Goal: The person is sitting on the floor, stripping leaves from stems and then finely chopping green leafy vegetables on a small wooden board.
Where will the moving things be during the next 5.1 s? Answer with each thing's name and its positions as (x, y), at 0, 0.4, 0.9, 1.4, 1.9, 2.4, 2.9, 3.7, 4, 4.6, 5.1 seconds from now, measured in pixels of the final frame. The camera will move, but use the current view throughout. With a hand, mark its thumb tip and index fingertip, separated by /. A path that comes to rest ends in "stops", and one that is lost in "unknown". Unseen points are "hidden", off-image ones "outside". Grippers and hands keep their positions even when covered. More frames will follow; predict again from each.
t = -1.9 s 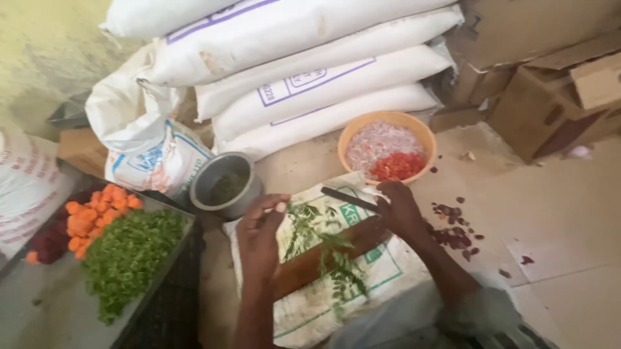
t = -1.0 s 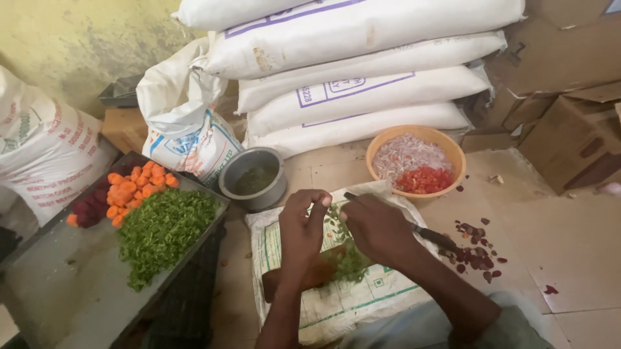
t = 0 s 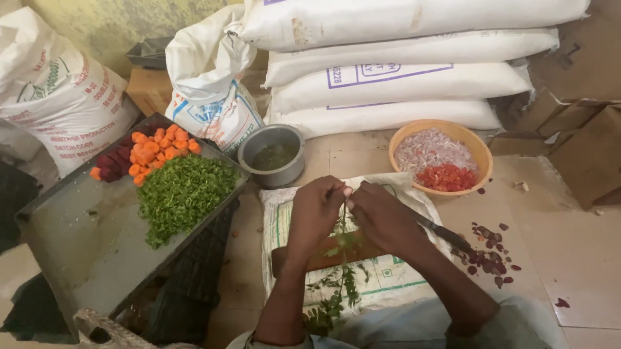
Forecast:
sprig of curry leaves: (340, 273) (334, 270) (350, 270) (343, 273) (343, 281) (356, 279) (351, 285) (383, 285) (353, 293) (358, 304) (358, 309)
left hand: (349, 188)/(345, 192) (321, 179)/(319, 186) (319, 177)/(319, 187) (344, 185)/(337, 191) (327, 181)/(324, 185) (331, 183)/(329, 187) (342, 186)/(342, 193) (331, 193)/(327, 205) (313, 188)/(316, 195) (334, 194)/(336, 201) (330, 192)/(332, 201)
right hand: (352, 206)/(354, 204) (381, 216)/(371, 215) (364, 231)/(363, 241) (355, 199)/(350, 213) (353, 227)/(356, 237) (358, 209)/(352, 218) (344, 228)/(347, 228) (384, 253)/(382, 267) (422, 235)/(420, 240) (355, 230)/(354, 240) (362, 232)/(350, 246)

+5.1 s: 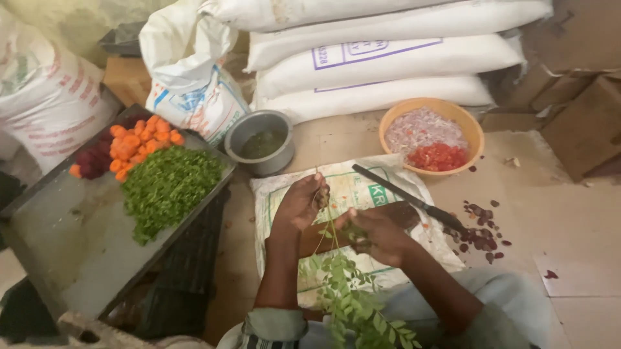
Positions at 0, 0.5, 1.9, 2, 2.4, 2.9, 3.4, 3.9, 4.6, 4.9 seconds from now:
sprig of curry leaves: (351, 291) (346, 255) (330, 253) (334, 259) (340, 270) (348, 265) (359, 260) (339, 244) (349, 275) (323, 275)
left hand: (318, 175)/(320, 184) (344, 186)/(347, 194) (312, 170)/(310, 181) (315, 171)/(314, 181) (315, 172)/(316, 180) (312, 169)/(315, 174) (340, 176)/(339, 183) (311, 176)/(312, 181) (340, 189)/(343, 193) (315, 181)/(318, 185)
right hand: (352, 214)/(341, 229) (351, 212)/(348, 217) (377, 234)/(377, 245) (378, 222)/(373, 230) (339, 231)/(339, 238) (368, 212)/(361, 216) (339, 207)/(340, 217) (381, 231)/(383, 238) (342, 205)/(337, 211) (368, 234)/(369, 245)

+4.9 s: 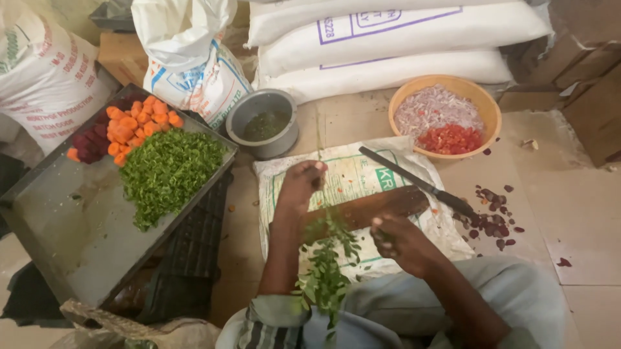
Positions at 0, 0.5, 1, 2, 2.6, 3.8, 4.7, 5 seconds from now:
sprig of curry leaves: (328, 260) (335, 257) (335, 249) (341, 268) (342, 271) (357, 263) (375, 223) (379, 214)
left hand: (321, 165)/(324, 169) (335, 161)/(338, 166) (314, 159)/(317, 163) (308, 171)/(309, 171) (279, 179)/(281, 178) (254, 160)/(258, 164) (382, 199)/(383, 207) (377, 208)/(377, 207)
right hand: (375, 220)/(375, 231) (350, 197)/(347, 206) (373, 238)/(377, 248) (341, 228)/(338, 241) (342, 262)/(341, 275) (346, 249)/(350, 260) (379, 192)/(371, 194) (381, 202)/(376, 202)

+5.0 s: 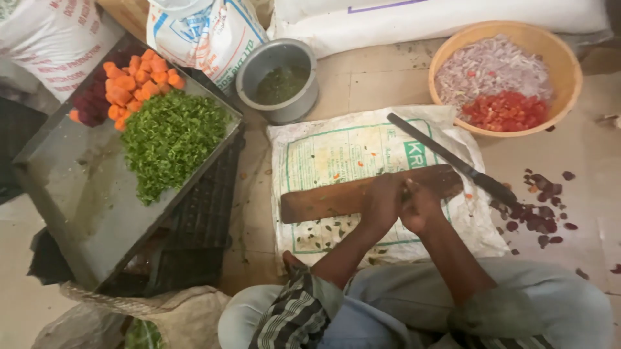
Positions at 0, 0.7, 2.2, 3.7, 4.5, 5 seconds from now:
long black-handled knife: (453, 159) (453, 159) (364, 188) (363, 191) (362, 190) (356, 185)
sprig of curry leaves: (405, 196) hidden (369, 190) (365, 187) stops
left hand: (402, 192)/(403, 191) (397, 196)/(397, 190) (357, 190)/(355, 190) (354, 192)/(352, 197) stops
right hand: (408, 180)/(401, 179) (397, 182)/(384, 183) (379, 235)/(371, 194) (378, 239)/(369, 204) (377, 236)/(369, 203) (373, 232)/(365, 198)

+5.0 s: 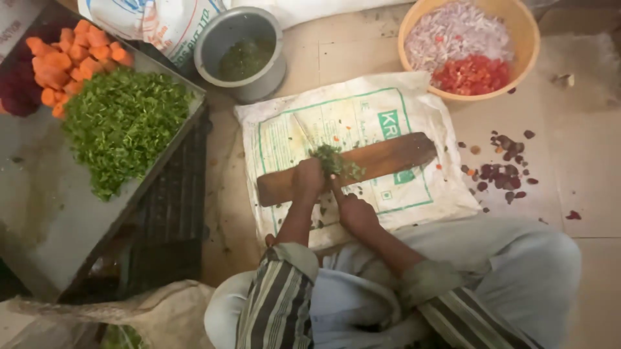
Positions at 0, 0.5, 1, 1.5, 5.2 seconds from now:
long black-handled knife: (325, 163) (319, 168) (315, 158) (351, 131) (334, 89)
sprig of curry leaves: (333, 162) (330, 163) (331, 157) (322, 162) (282, 119)
left hand: (323, 170)/(320, 171) (319, 171)/(315, 172) (318, 165)/(315, 166) (329, 173)/(300, 157) outside
right hand: (346, 208)/(336, 175) (343, 206)/(331, 175) (339, 199)/(331, 169) (367, 183)/(365, 147) (348, 128)/(354, 117)

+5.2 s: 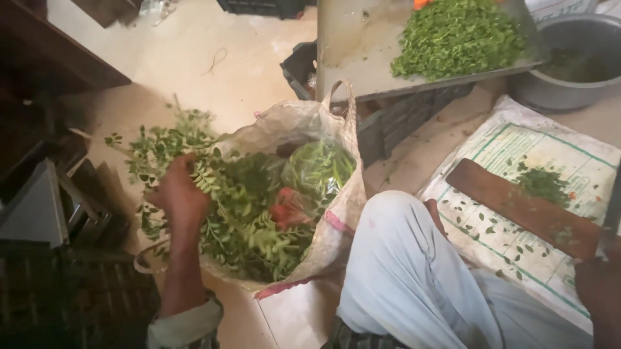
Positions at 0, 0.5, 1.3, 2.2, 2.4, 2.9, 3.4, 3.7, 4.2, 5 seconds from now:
long black-handled knife: (611, 218) outside outside stops
bushy branch of curry leaves: (180, 155) (195, 85) outside outside (614, 232) (579, 247) (572, 236) (594, 265) (570, 251) (588, 279)
left hand: (191, 191)/(187, 163) (198, 84)/(182, 68) outside outside outside outside outside outside outside outside
right hand: (573, 257)/(591, 256) (589, 263)/(607, 256) outside outside outside outside outside outside outside outside

